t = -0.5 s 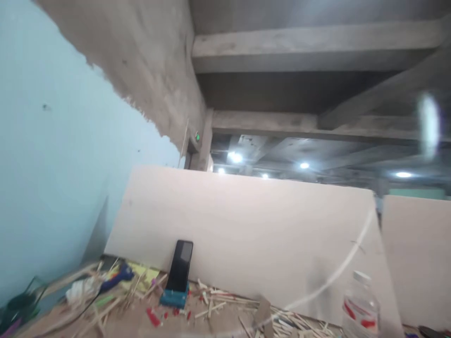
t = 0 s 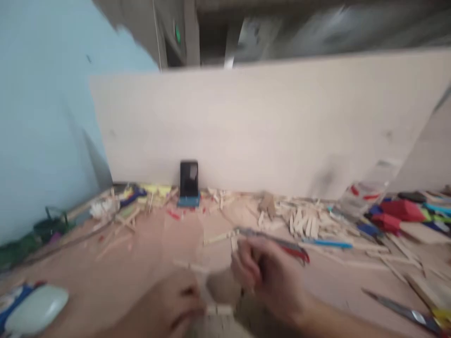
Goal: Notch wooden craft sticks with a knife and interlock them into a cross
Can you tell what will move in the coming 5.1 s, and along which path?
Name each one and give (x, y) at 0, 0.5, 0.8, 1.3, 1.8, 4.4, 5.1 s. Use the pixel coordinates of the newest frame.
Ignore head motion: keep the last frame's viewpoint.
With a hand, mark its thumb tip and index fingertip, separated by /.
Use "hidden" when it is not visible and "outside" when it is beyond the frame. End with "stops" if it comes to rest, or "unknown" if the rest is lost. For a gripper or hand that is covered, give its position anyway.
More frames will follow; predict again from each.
wooden-handled carving knife: (255, 255) (228, 238) (220, 241) (215, 242) (212, 247) (222, 260) hidden
notched wooden craft stick: (217, 309) (210, 298) (208, 297) stops
left hand: (209, 321)/(207, 304) (192, 294)/(197, 315) (192, 290)/(198, 311) (192, 289)/(196, 314) (191, 291)/(194, 316) (187, 293)/(191, 319) (188, 291)/(186, 319)
right hand: (229, 232)/(219, 243) (217, 206)/(235, 252) (209, 204)/(221, 235) (181, 211)/(234, 252) (184, 221)/(229, 261) (199, 237)/(230, 274) unknown

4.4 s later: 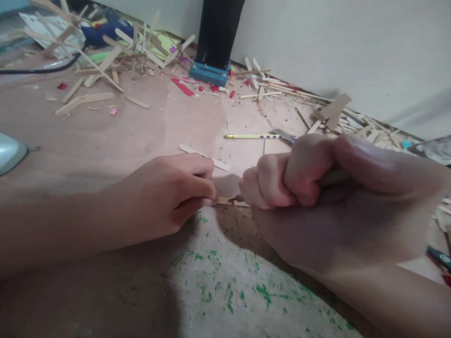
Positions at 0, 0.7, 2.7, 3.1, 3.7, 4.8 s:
wooden-handled carving knife: (331, 177) hidden (318, 164) (324, 161) (331, 157) (308, 142)

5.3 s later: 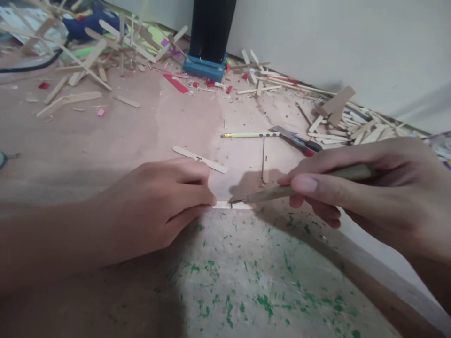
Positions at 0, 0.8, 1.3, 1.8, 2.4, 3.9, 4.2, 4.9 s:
wooden-handled carving knife: (282, 191) (264, 205) (285, 212) (273, 222) (266, 218) (262, 220) (259, 223) (258, 223)
notched wooden craft stick: (230, 206) (228, 205) (229, 215) (227, 214) stops
left hand: (207, 195)/(204, 215) (207, 193)/(202, 213) (200, 205)/(204, 230) (208, 197)/(207, 218) (208, 196)/(208, 220) (207, 196)/(194, 225) (206, 195)/(200, 223) (206, 195)/(202, 221)
right hand: (286, 181)/(291, 201) (259, 214)/(248, 212) (272, 219)/(261, 213) (269, 237)/(253, 223) (271, 241)/(246, 214) (266, 236)/(248, 218) (259, 230)/(266, 238) (255, 233)/(275, 242)

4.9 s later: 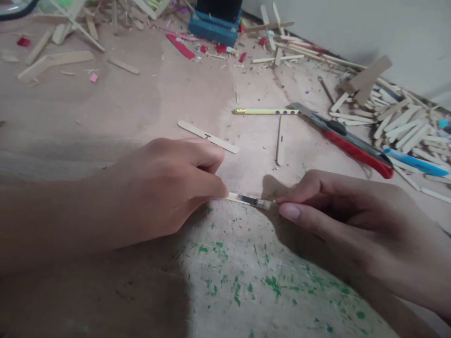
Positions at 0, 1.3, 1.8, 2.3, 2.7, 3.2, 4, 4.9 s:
wooden-handled carving knife: (275, 207) (291, 207) (296, 198) (291, 201) (290, 211) (291, 216) (267, 211) (257, 212)
notched wooden craft stick: (237, 197) (238, 198) (243, 195) (239, 193) (238, 210) (237, 203) (235, 205) (232, 203)
left hand: (218, 175)/(211, 203) (217, 176)/(210, 202) (219, 175)/(218, 197) (224, 180)/(219, 193) (226, 192)/(216, 210) (226, 185)/(220, 206) (220, 177)/(215, 205) unknown
right hand: (273, 217)/(291, 227) (277, 226)/(278, 208) (283, 206)/(267, 190) (291, 207)/(273, 195) (290, 217)/(268, 208) (288, 224)/(269, 211) (262, 251)/(244, 204) (282, 223)/(257, 207)

